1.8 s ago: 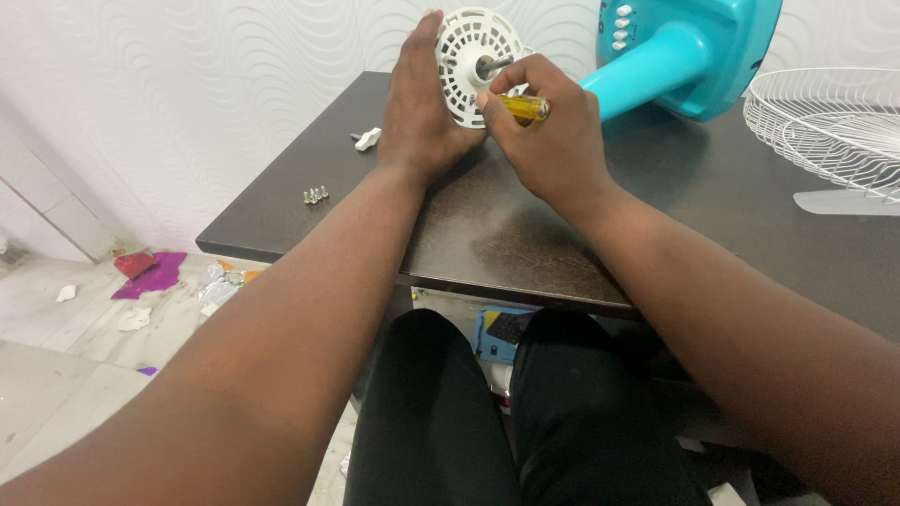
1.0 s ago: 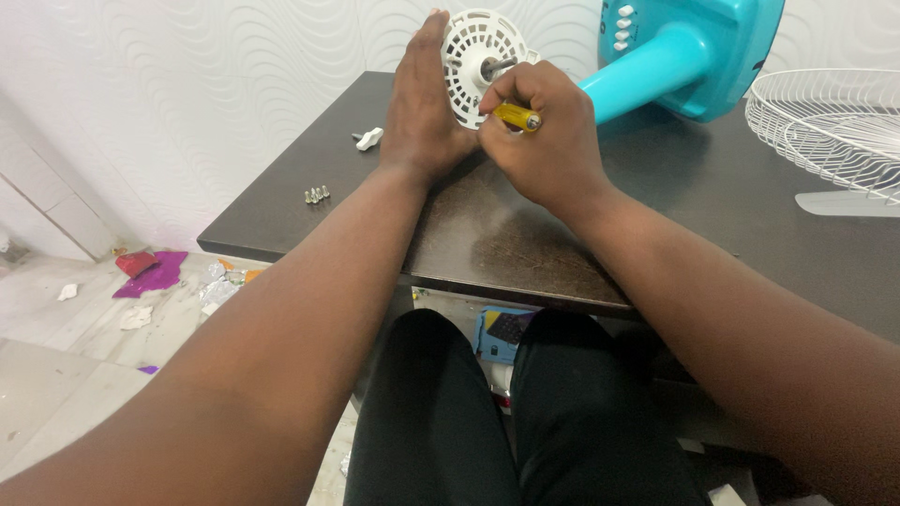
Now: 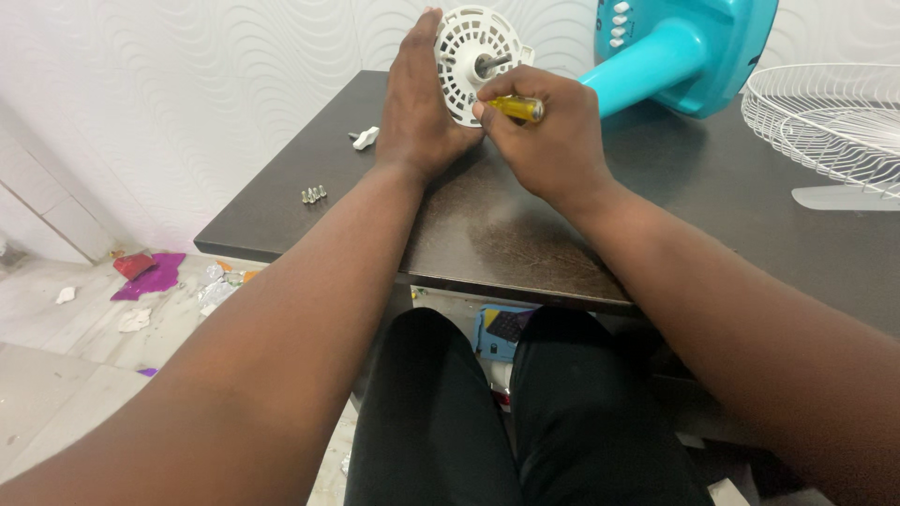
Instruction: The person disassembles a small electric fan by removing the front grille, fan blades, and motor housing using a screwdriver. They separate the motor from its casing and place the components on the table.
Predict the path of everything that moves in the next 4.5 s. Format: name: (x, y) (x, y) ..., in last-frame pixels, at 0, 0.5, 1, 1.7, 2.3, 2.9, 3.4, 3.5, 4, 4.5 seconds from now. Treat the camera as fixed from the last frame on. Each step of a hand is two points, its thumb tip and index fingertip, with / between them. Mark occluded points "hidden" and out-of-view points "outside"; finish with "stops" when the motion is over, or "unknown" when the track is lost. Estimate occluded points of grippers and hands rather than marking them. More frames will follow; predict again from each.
yellow screwdriver: (513, 107) (522, 101) (518, 110) (503, 133) (521, 113) (564, 82) (542, 97) (540, 97) (537, 100) (583, 78)
round white vented motor cover: (478, 65) (479, 65) (480, 65) (482, 65) (479, 66) (487, 88) (488, 87) (488, 89) (489, 92) (493, 98)
left hand: (488, 117)/(431, 9) (491, 112)/(431, 9) (489, 120)/(433, 13) (485, 120)/(435, 12) (495, 121)/(432, 12) (499, 145)/(446, 22) (490, 143)/(451, 25) (488, 147)/(451, 27) (494, 139)/(449, 30) (510, 166)/(456, 38)
right hand: (479, 108)/(482, 97) (484, 91)/(518, 103) (496, 116)/(490, 109) (483, 134)/(474, 120) (489, 110)/(485, 102) (526, 63)/(527, 90) (490, 93)/(507, 114) (489, 94)/(508, 115) (485, 95)/(515, 127) (545, 52)/(535, 116)

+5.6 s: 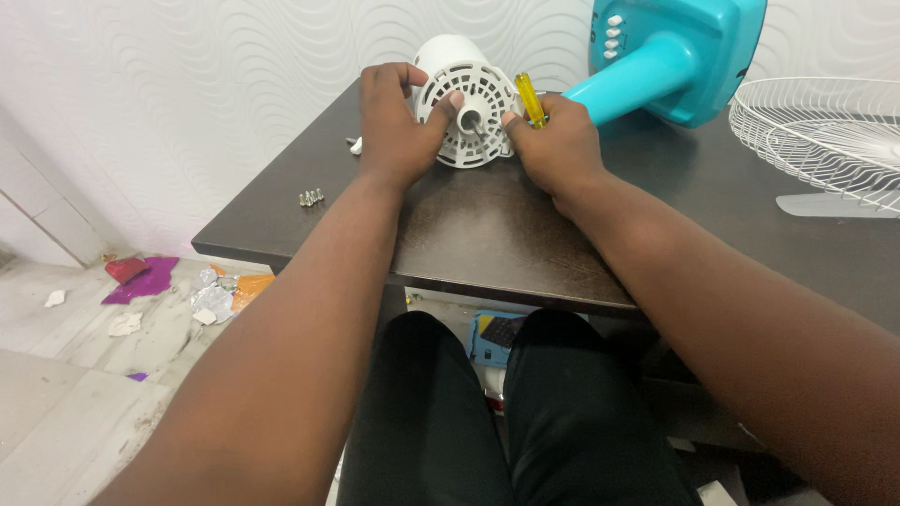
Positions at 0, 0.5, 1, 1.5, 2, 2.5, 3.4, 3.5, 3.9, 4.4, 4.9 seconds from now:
yellow screwdriver: (530, 103) (534, 99) (537, 99) (536, 101) (537, 102) (536, 104) (522, 99) (528, 98) (514, 100) stops
round white vented motor cover: (468, 117) (472, 116) (472, 118) (472, 121) (470, 121) (471, 124) (464, 137) (466, 132) (445, 129) stops
left hand: (453, 102)/(417, 81) (460, 103)/(427, 83) (451, 91)/(422, 86) (441, 93)/(415, 100) (425, 89)/(409, 93) (448, 113)/(430, 104) (433, 103)/(441, 138) (423, 106)/(437, 135) (413, 136)/(419, 148) stops
right hand: (506, 116)/(519, 121) (511, 109)/(518, 115) (514, 113)/(515, 120) (511, 114)/(517, 136) (512, 114)/(519, 132) (510, 115)/(517, 136) (496, 109)/(503, 136) (495, 107)/(506, 136) (477, 114)/(488, 137) stops

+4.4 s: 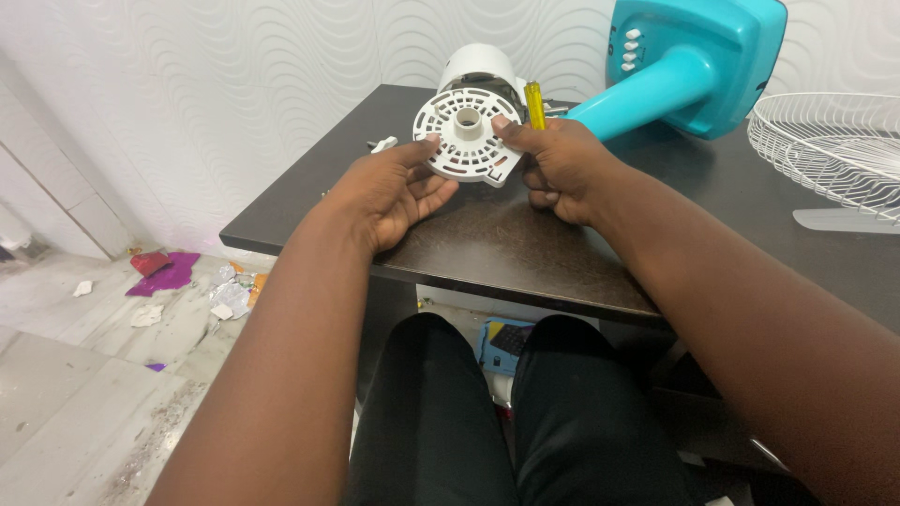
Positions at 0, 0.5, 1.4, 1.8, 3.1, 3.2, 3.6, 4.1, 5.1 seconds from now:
round white vented motor cover: (467, 134) (468, 135) (467, 138) (470, 136) (467, 148) (468, 148) (470, 147) (464, 149) (463, 152)
small metal screw: hidden hidden hidden hidden hidden hidden (431, 139) (406, 145) (341, 204)
left hand: (436, 139)/(441, 150) (434, 142)/(444, 153) (443, 146)/(443, 156) (438, 140)/(410, 138) (451, 152)/(443, 146) (447, 147)/(438, 140) (428, 142)/(423, 139) (403, 162)/(379, 133) (351, 218)/(328, 202)

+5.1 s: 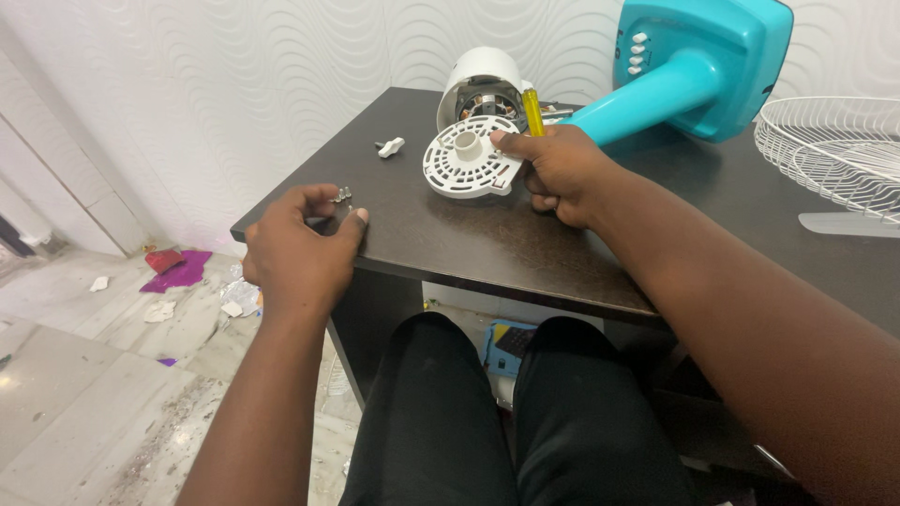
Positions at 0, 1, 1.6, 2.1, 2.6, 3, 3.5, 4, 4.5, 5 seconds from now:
yellow screwdriver: (533, 115) (532, 116) (533, 115) (533, 116) (534, 114) (534, 114) (544, 109) (547, 168) (537, 202) (537, 202)
round white vented motor cover: (470, 155) (469, 156) (470, 156) (469, 158) (471, 155) (471, 148) (480, 144) (478, 153) (488, 157) (525, 150)
left hand: (358, 220)/(336, 205) (349, 202)/(336, 213) (352, 206)/(338, 178) (350, 194)/(341, 189) (365, 202)/(317, 192) (394, 170)/(375, 154) (435, 132)/(434, 136) (423, 134)/(431, 138) (436, 139)/(442, 144) (477, 131)/(477, 138)
right hand: (495, 137)/(508, 150) (493, 138)/(508, 153) (494, 137)/(509, 150) (496, 137)/(511, 151) (496, 135)/(511, 149) (504, 124)/(517, 149) (514, 111)/(522, 140) (532, 142)/(547, 148) (530, 127)/(539, 153) (554, 128)/(556, 143)

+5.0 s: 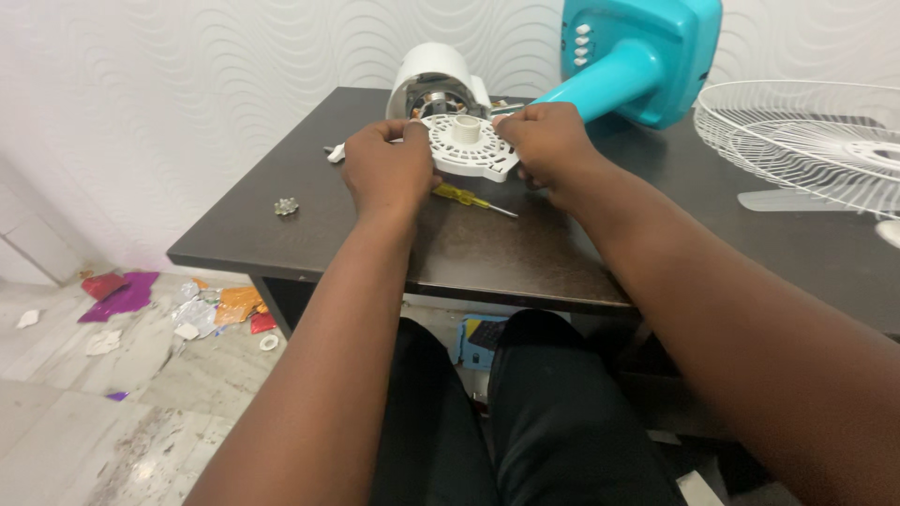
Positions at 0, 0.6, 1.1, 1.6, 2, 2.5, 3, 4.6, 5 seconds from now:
round white vented motor cover: (465, 143) (569, 115) (666, 96) (768, 81) (843, 87) outside outside outside (895, 146)
left hand: (415, 125)/(417, 133) (528, 87)/(529, 99) (640, 65)/(632, 82) (739, 48)/(723, 60) (820, 49)/(798, 59) (885, 62)/(836, 75) outside/(873, 74) outside (881, 53)/(878, 45)
right hand: (492, 121)/(496, 135) (620, 95)/(616, 113) (737, 84)/(727, 95) (862, 65)/(859, 75) outside outside outside outside outside

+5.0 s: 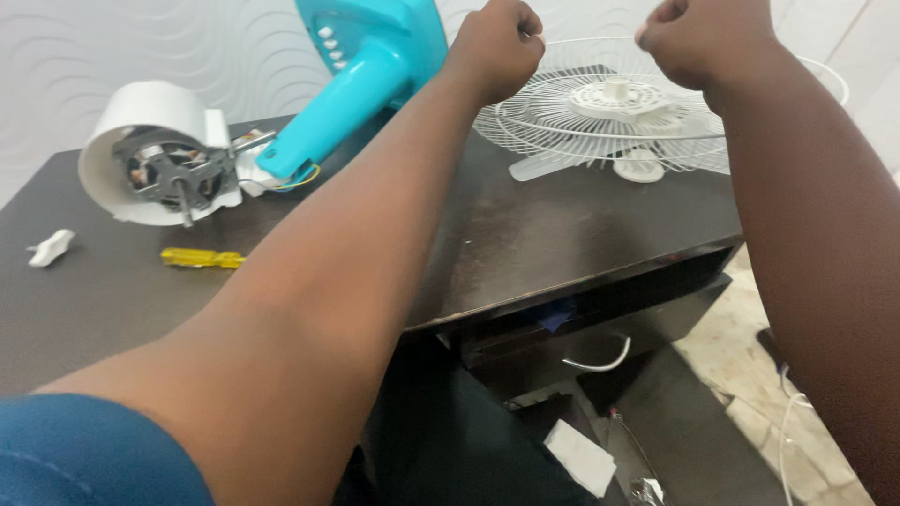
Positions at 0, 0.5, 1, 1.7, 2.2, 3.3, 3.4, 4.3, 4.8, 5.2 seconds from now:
white plastic motor housing: (145, 119) (145, 119) (145, 119) (142, 118) (121, 124) (155, 119) (152, 115) (99, 118) (33, 124) (1, 128)
metal fan motor with shaft: (173, 171) (173, 171) (173, 171) (173, 171) (172, 166) (194, 155) (192, 154) (178, 157) (170, 168) (173, 167)
left hand: (534, 40)/(532, 33) (365, 76)/(366, 57) (200, 107)/(198, 83) (82, 127)/(40, 135) (4, 107)/(98, 126) (69, 122)/(147, 159) (65, 123)/(142, 159) (49, 117)/(42, 149) outside outside
right hand: (649, 39)/(659, 43) (400, 73)/(399, 65) (256, 170)/(262, 154) (190, 166)/(213, 161) (146, 198)/(174, 216) (170, 182)/(167, 202) (170, 182)/(169, 203) (164, 188)/(165, 210) stops

